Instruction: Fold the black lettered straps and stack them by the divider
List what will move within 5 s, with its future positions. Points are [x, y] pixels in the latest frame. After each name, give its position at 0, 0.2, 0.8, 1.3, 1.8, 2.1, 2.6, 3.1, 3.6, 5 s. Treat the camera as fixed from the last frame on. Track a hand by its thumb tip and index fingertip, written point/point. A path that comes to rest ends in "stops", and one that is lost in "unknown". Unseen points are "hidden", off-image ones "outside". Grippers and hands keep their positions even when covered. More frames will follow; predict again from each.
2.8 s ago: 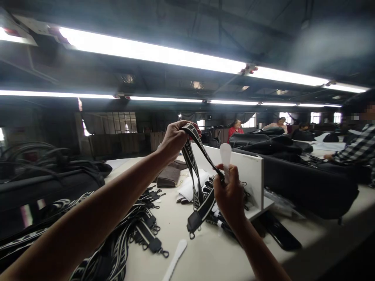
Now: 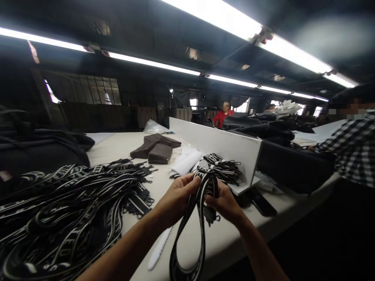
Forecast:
black lettered strap with clips: [196, 215] [192, 204] [192, 211] [191, 202] [175, 190] [173, 192] [166, 198] [165, 209] [163, 215] [172, 220]
white plastic tie: hidden hidden [203, 199] [205, 188] [190, 179] [190, 199] [180, 199] [170, 200] [168, 197] [173, 205]
left hand: [202, 178]/[206, 184] [196, 166]/[194, 176] [197, 179]/[197, 183] [194, 190]/[196, 188] [178, 186]/[179, 187] [174, 189]/[172, 189] [169, 191]/[170, 196] [170, 203]/[171, 202] [171, 205]/[174, 204] [170, 200]/[173, 205]
right hand: [202, 193]/[204, 188] [191, 200]/[189, 200] [191, 207]/[189, 201] [194, 198]/[196, 188] [191, 188]/[187, 183] [180, 184]/[180, 191] [172, 196]/[170, 200] [171, 206]/[170, 201] [170, 198]/[167, 200] [174, 203]/[174, 205]

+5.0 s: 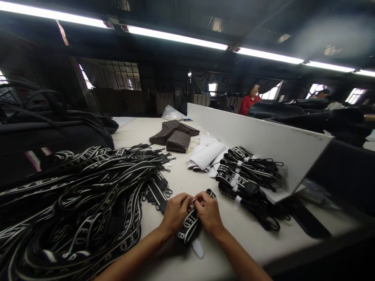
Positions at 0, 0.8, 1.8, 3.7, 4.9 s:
black lettered strap with clips: [192, 220] [189, 218] [249, 134] hidden hidden
white plastic tie: [197, 247] [197, 247] [197, 247] [189, 225] [171, 199]
white plastic tie: hidden hidden hidden [191, 223] [195, 193]
left hand: [191, 198]/[194, 202] [188, 195]/[190, 202] [181, 184]/[183, 188] [180, 202]/[180, 202] [181, 180]/[179, 180]
right hand: [195, 200]/[194, 202] [192, 195]/[194, 208] [248, 141]/[248, 136] [186, 217]/[191, 213] [202, 183]/[204, 183]

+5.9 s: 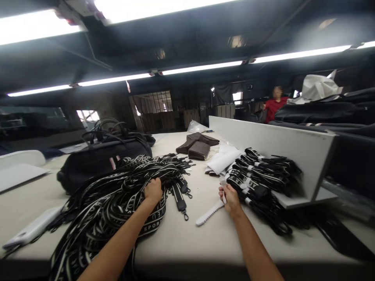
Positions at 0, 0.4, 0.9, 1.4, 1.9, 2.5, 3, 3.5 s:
black lettered strap with clips: [151, 199] [158, 116] [204, 145] [287, 157] [282, 166] [254, 174] [232, 173] [237, 170]
white plastic tie: [224, 191] [238, 190] [309, 134] hidden [324, 206] [276, 205] [247, 203] [269, 218]
left hand: [156, 186]/[159, 185] [160, 96]/[165, 95] [254, 78]/[258, 80] [300, 161]/[292, 167] [324, 91]/[348, 85] [299, 108]/[287, 112] [260, 100]/[256, 106] [212, 126]/[213, 123]
right hand: [219, 183]/[222, 185] [227, 180]/[226, 177] [274, 102]/[256, 125] unknown

